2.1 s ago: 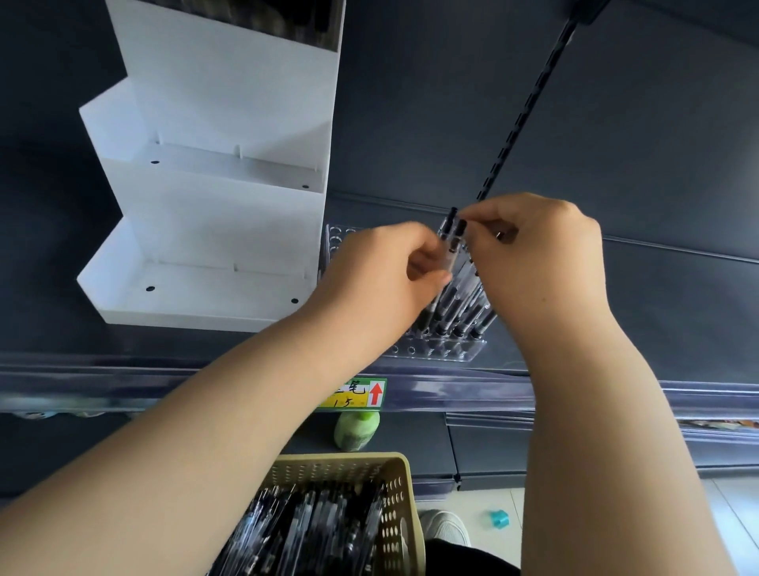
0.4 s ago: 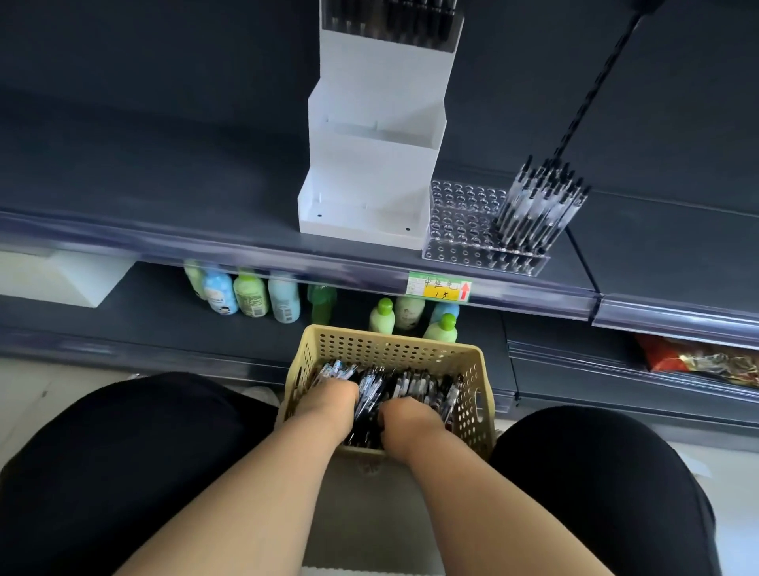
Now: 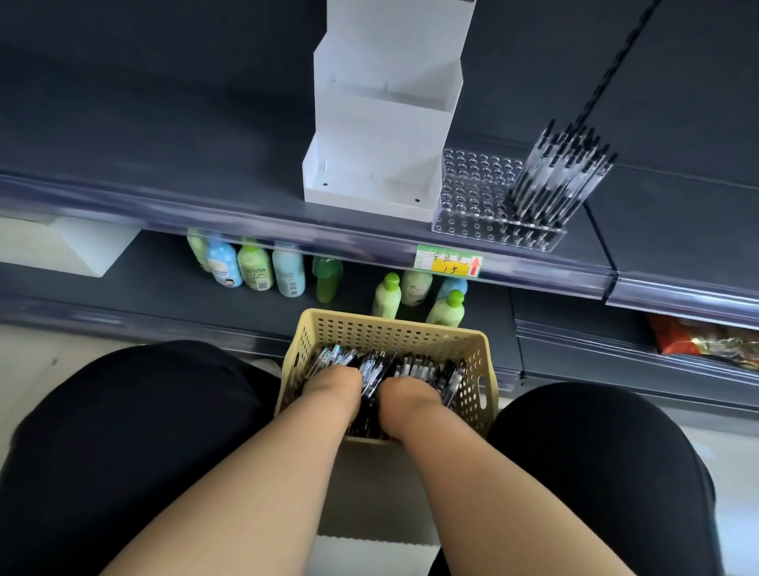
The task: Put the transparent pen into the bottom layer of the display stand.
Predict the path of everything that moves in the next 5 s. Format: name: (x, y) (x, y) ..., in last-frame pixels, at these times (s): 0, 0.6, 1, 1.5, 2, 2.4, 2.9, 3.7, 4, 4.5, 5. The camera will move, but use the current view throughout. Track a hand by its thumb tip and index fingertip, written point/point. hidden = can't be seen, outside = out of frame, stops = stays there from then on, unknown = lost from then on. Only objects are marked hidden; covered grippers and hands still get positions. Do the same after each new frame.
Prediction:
transparent pen with black grip: hidden hidden (370, 361) (407, 328) (487, 144) (506, 122) (497, 119) (521, 130) (521, 168) (509, 177) hidden
transparent pen with black grip: hidden hidden (394, 375) (428, 353) (572, 108) (535, 131) (529, 131) (533, 153) (533, 153) (533, 153) hidden
left hand: (333, 398)/(343, 389) (354, 400)/(351, 391) (368, 378)/(356, 366) (410, 329)/(405, 320) (492, 147)/(492, 141) (508, 133)/(511, 125) (500, 126)/(503, 119) (518, 139)/(520, 132) (523, 168)/(528, 151) (508, 170)/(503, 155) (399, 298)/(405, 281)
right hand: (397, 408)/(392, 395) (386, 389)/(386, 393) (385, 382)/(387, 396) (419, 357)/(423, 361) (583, 85)/(600, 71) (548, 96)/(540, 95) (539, 100)/(537, 95) (551, 109)/(540, 101) (568, 104)/(557, 94) (579, 97)/(568, 86) (451, 298)/(441, 289)

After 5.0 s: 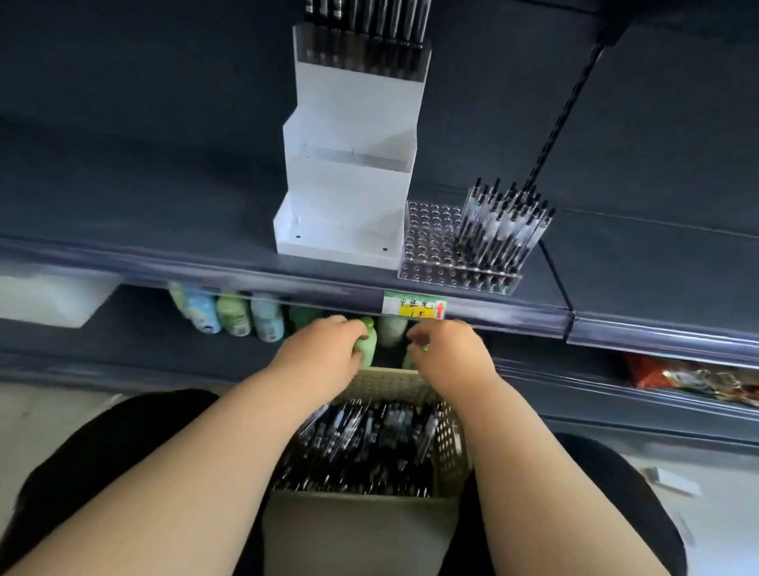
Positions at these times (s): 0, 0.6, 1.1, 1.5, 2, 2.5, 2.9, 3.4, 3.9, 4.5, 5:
transparent pen with black grip: hidden hidden hidden hidden (348, 375) (398, 299) (442, 189) (448, 191) (465, 196) (472, 238) (468, 231)
transparent pen with black grip: hidden hidden hidden hidden (364, 403) (440, 277) (486, 177) (478, 198) (476, 210) hidden hidden
left hand: (363, 346)/(369, 328) (319, 431)/(334, 422) (331, 402)/(332, 419) (325, 426)/(323, 421) (347, 369)/(348, 364) (398, 280)/(407, 270) (443, 180)/(452, 169) (449, 182)/(456, 172) (464, 188)/(470, 179) (477, 228)/(478, 221) (470, 236)/(468, 222)
right hand: (414, 344)/(406, 335) (397, 430)/(395, 426) (353, 415)/(359, 421) (344, 418)/(359, 420) (370, 375)/(368, 373) (461, 249)/(453, 243) (500, 146)/(496, 139) (486, 173)/(485, 160) (499, 174)/(489, 160) (511, 172)/(502, 158) (522, 177)/(496, 164)

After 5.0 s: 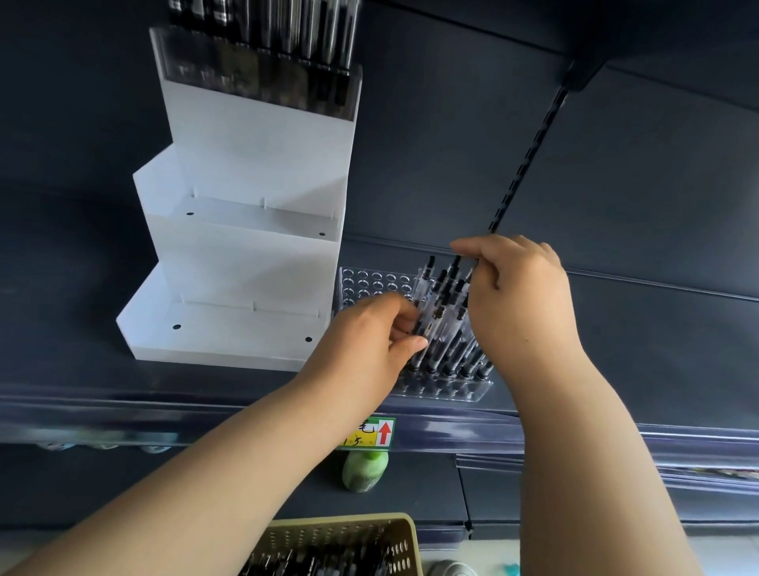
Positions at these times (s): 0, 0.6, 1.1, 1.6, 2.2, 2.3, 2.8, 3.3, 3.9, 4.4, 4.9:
transparent pen with blue label: hidden hidden hidden hidden hidden hidden hidden (267, 566) (353, 283) (355, 251) (351, 249)
transparent pen with black grip: hidden hidden hidden hidden hidden hidden hidden (341, 508) (434, 262) (410, 268) (404, 292)
left hand: (422, 336)/(419, 313) (379, 313)/(390, 297) (289, 429)/(301, 394) outside outside outside outside/(182, 566) (274, 567)/(276, 530) (365, 288)/(355, 266) (366, 254)/(357, 235) (362, 248)/(355, 230)
right hand: (491, 260)/(454, 238) (488, 281)/(440, 248) (356, 436)/(314, 392) outside outside outside outside (322, 541)/(341, 533) (469, 211)/(469, 210) (416, 225)/(420, 220) (418, 243)/(422, 224)

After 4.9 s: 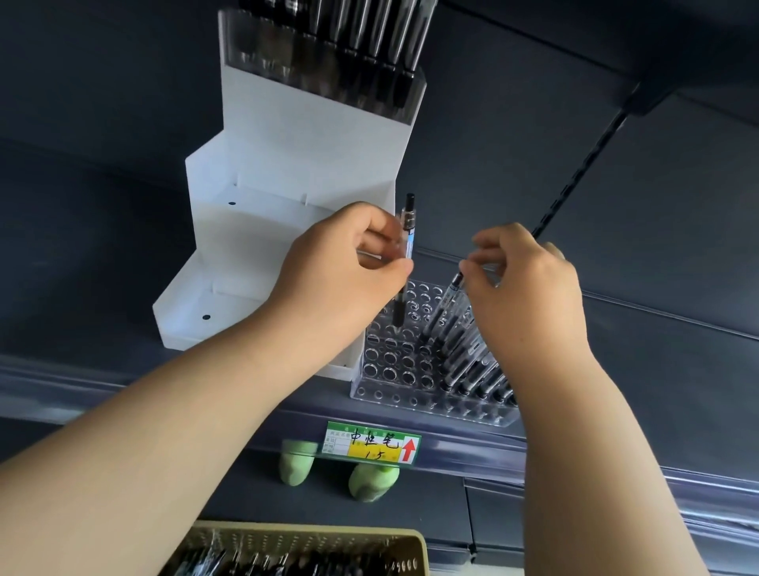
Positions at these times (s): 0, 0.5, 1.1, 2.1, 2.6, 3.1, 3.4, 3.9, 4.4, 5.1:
transparent pen with blue label: (404, 259) (439, 283) (445, 318) hidden hidden hidden hidden hidden hidden hidden
transparent pen with black grip: hidden hidden hidden hidden hidden hidden hidden outside (327, 546) (410, 259)
transparent pen with black grip: hidden hidden hidden hidden hidden hidden hidden outside (424, 569) (488, 309)
left hand: (415, 259)/(411, 240) (449, 287)/(446, 270) (453, 323)/(448, 302) outside/(271, 538) outside outside/(193, 557) outside/(170, 554) outside/(208, 573) (329, 565)/(333, 547) (413, 266)/(413, 247)
right hand: (470, 258)/(474, 239) (471, 266)/(459, 250) (499, 256)/(486, 229) outside/(332, 575) outside outside outside outside (432, 521)/(441, 556) (504, 262)/(501, 255)

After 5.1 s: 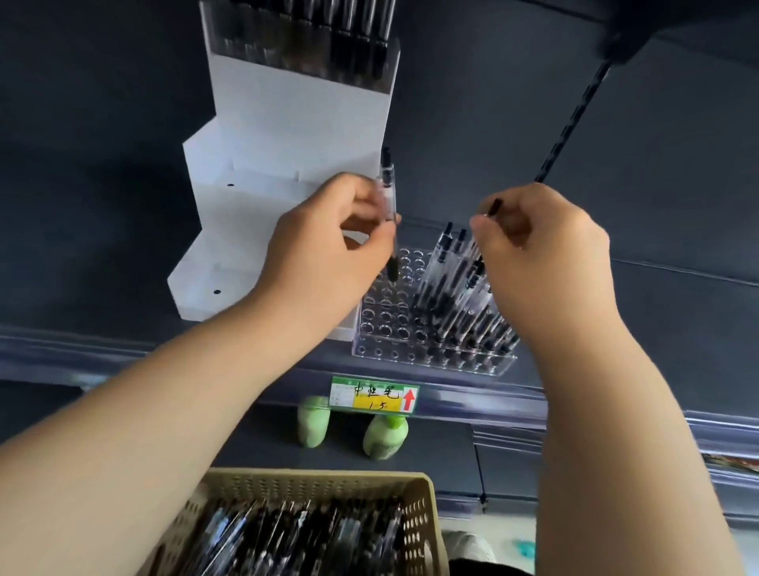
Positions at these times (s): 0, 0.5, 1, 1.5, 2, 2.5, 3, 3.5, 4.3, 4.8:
transparent pen with black grip: (389, 215) (394, 223) (408, 230) (408, 232) (430, 259) (440, 278) (437, 296) hidden hidden hidden
transparent pen with black grip: (466, 258) (446, 275) (451, 300) (452, 295) hidden hidden hidden hidden hidden hidden
left hand: (392, 222)/(392, 204) (399, 228)/(398, 210) (407, 239)/(409, 220) (409, 242)/(410, 224) (429, 266)/(433, 241) (436, 286)/(436, 270) (434, 307)/(431, 295) (294, 401)/(307, 366) (208, 560)/(235, 519) (224, 545)/(230, 512)
right hand: (477, 212)/(475, 206) (456, 232)/(460, 215) (449, 260)/(456, 267) (461, 270)/(459, 273) (448, 230)/(448, 213) (465, 228)/(462, 209) (472, 224)/(473, 202) (420, 377)/(417, 352) outside outside/(398, 540)

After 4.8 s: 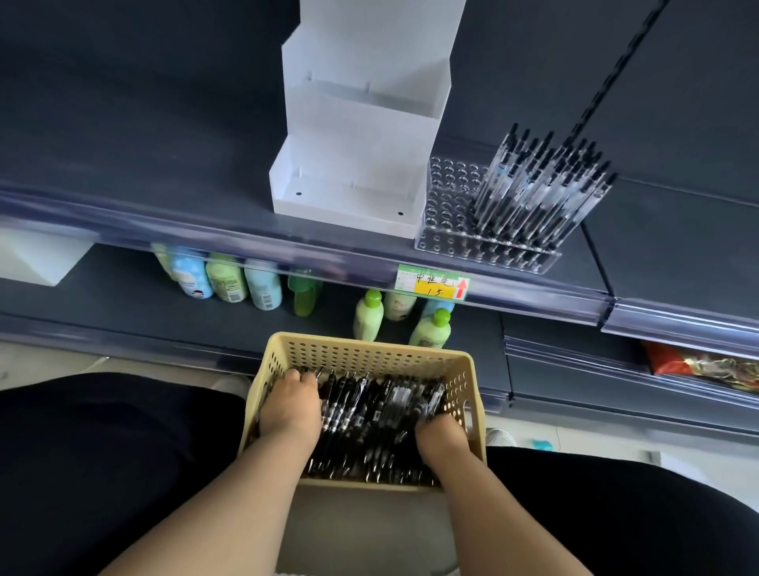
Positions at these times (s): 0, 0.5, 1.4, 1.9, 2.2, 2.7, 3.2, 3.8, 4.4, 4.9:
transparent pen with black grip: hidden hidden (360, 346) (427, 237) (453, 138) (434, 149) (440, 152) (437, 151) (435, 144) (461, 151)
transparent pen with black grip: hidden (426, 425) (431, 385) (508, 229) (526, 101) (495, 131) (477, 157) (465, 156) (476, 157) (478, 159)
left hand: (306, 398)/(307, 378) (290, 415)/(286, 397) (368, 345)/(364, 333) (440, 231)/(439, 211) (466, 126)/(467, 102) (446, 137)/(445, 120) (451, 131)/(447, 116) (446, 130)/(445, 115) (444, 123)/(444, 108) (469, 143)/(469, 125)
right hand: (436, 435)/(440, 412) (411, 437)/(414, 445) (424, 387)/(426, 363) (521, 191)/(529, 189) (559, 52)/(562, 53) (497, 94)/(506, 96) (492, 105)/(499, 97) (482, 118)/(456, 97) (513, 111)/(482, 117) (517, 118)/(489, 129)

